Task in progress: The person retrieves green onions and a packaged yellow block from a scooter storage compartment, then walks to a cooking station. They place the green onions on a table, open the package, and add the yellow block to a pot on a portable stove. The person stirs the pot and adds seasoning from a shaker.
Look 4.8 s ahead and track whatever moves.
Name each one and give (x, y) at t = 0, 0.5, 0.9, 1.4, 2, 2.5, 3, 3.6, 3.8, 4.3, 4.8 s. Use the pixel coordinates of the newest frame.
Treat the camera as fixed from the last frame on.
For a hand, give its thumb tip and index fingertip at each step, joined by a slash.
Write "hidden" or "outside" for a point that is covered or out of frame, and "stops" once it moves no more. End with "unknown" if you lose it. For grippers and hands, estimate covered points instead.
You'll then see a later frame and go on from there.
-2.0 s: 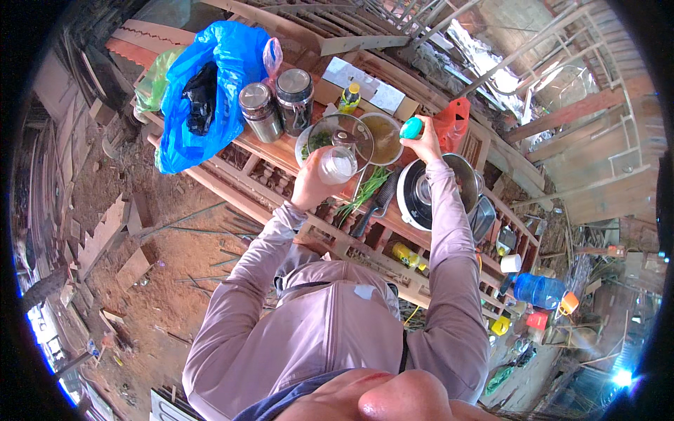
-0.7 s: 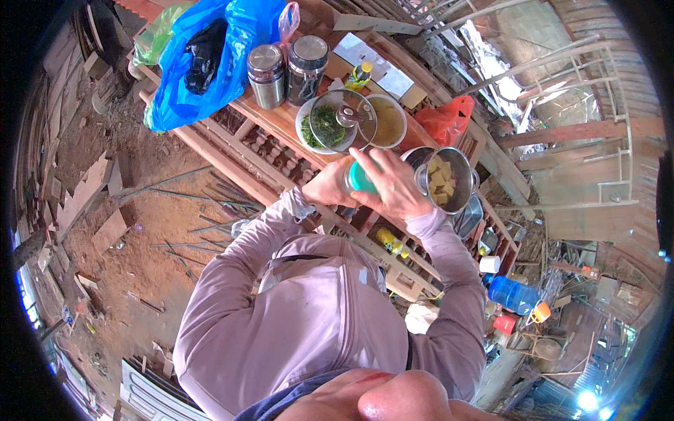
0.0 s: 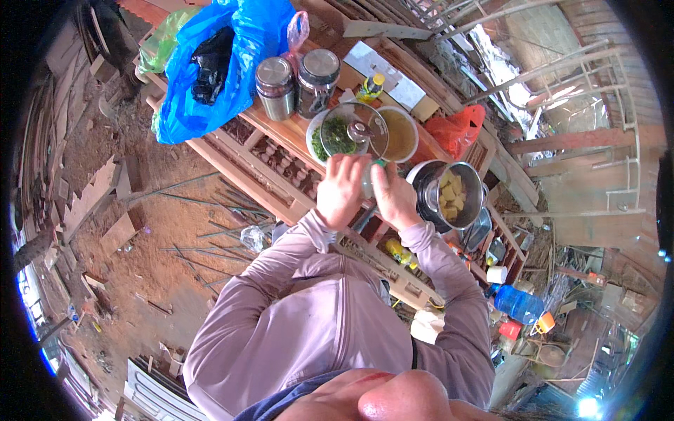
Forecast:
clear seasoning jar: (366, 180) (362, 190) (369, 158) (324, 67) stops
green jar lid: (379, 167) (375, 183) (382, 147) (327, 60) stops
bunch of green onions: (379, 180) (379, 180) (379, 180) (379, 180) (379, 180) (382, 174) (373, 169) (423, 231) (447, 244) (466, 243) (468, 211)
black-handled kitchen knife: (363, 220) (363, 220) (363, 220) (363, 220) (363, 220) (382, 193) (378, 224) (446, 263) (458, 260) (456, 239) (467, 220)
left hand: (363, 188)/(369, 157) (363, 211)/(369, 166) (381, 196)/(359, 128) (286, 224)/(282, 204) (374, 201)/(367, 180) (367, 184)/(363, 161) (366, 179)/(356, 166) (418, 199)/(421, 223) (441, 219)/(437, 231) (446, 228)/(447, 222) (446, 204)/(448, 196)
right hand: (373, 171)/(385, 160) (363, 198)/(372, 155) (372, 150)/(387, 124) (327, 67)/(330, 50) (377, 203)/(386, 202) (359, 208)/(380, 203) (366, 235)/(384, 231) (436, 274)/(423, 263) (458, 270)/(442, 251) (449, 250)/(455, 225) (461, 221)/(455, 209)

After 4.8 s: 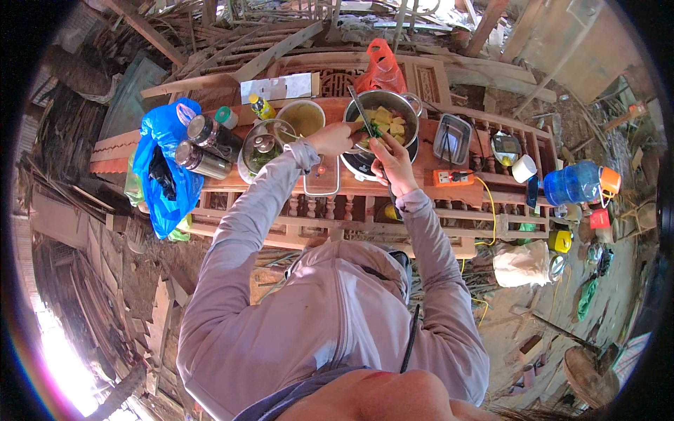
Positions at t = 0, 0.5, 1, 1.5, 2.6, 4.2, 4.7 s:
bunch of green onions: (365, 126) (364, 119) (364, 117) (316, 120) (317, 122) (347, 124) (343, 127)
black-handled kitchen knife: (372, 135) (385, 133) (381, 150) (377, 162) (375, 167) (384, 164) (381, 163)
left hand: (357, 138)/(362, 131) (361, 122)/(360, 119) (360, 126)/(358, 117) (356, 130)/(359, 116) (353, 127)/(354, 119) (358, 124)/(357, 127) (366, 126)/(361, 130)
right hand: (373, 140)/(369, 136) (386, 114)/(381, 126) (374, 124)/(372, 131) (372, 107)/(367, 117) (370, 111)/(364, 120) (374, 119)/(369, 128) (374, 119)/(369, 121)

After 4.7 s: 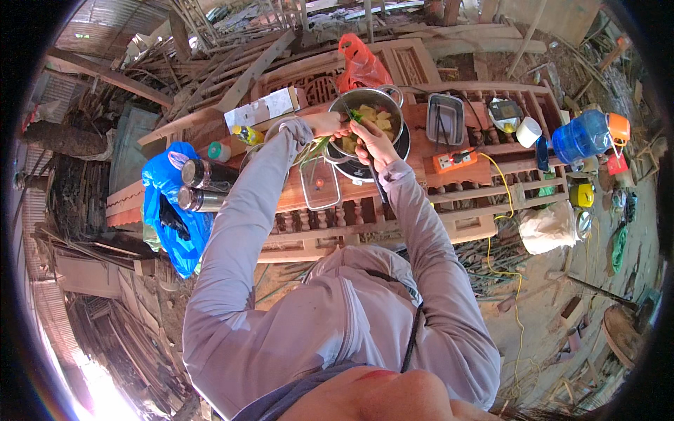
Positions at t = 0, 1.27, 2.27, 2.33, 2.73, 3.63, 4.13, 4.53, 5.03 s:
bunch of green onions: (330, 137) (354, 122) (354, 132) (354, 132) (349, 116) (351, 122) (350, 119) (354, 121) (351, 126)
black-handled kitchen knife: (373, 166) (372, 142) (371, 164) (371, 164) (365, 136) (368, 169) (364, 140) (369, 170) (362, 169)
left hand: (353, 130)/(350, 135) (349, 129)/(349, 126) (343, 135)/(344, 127) (343, 135)/(345, 128) (340, 125)/(339, 113) (338, 135)/(341, 127) (346, 128)/(340, 119) (337, 138)/(338, 138) (346, 129)/(344, 123)
right hand: (356, 123)/(354, 126) (366, 111)/(362, 127) (358, 114)/(354, 125) (359, 114)/(355, 125) (364, 119)/(360, 133) (356, 117)/(351, 125) (365, 117)/(360, 135) (354, 130)/(351, 133) (354, 112)/(351, 122)

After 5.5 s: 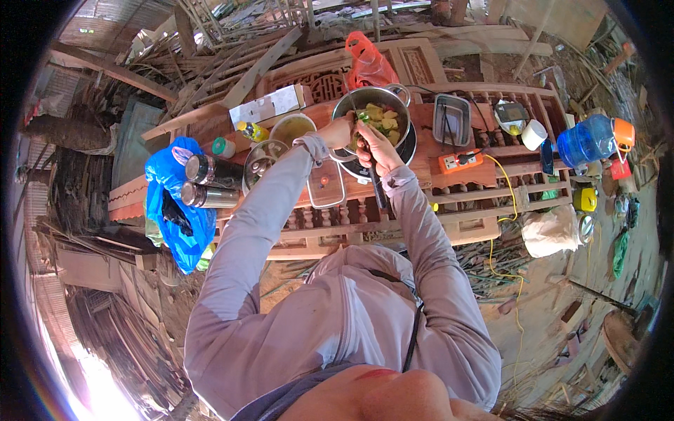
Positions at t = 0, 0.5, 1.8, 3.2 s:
black-handled kitchen knife: (374, 171) (366, 170) (373, 141) (379, 137)
right hand: (362, 123)/(359, 133) (354, 114)/(353, 124) (374, 117)/(365, 132) (382, 115)/(372, 131)

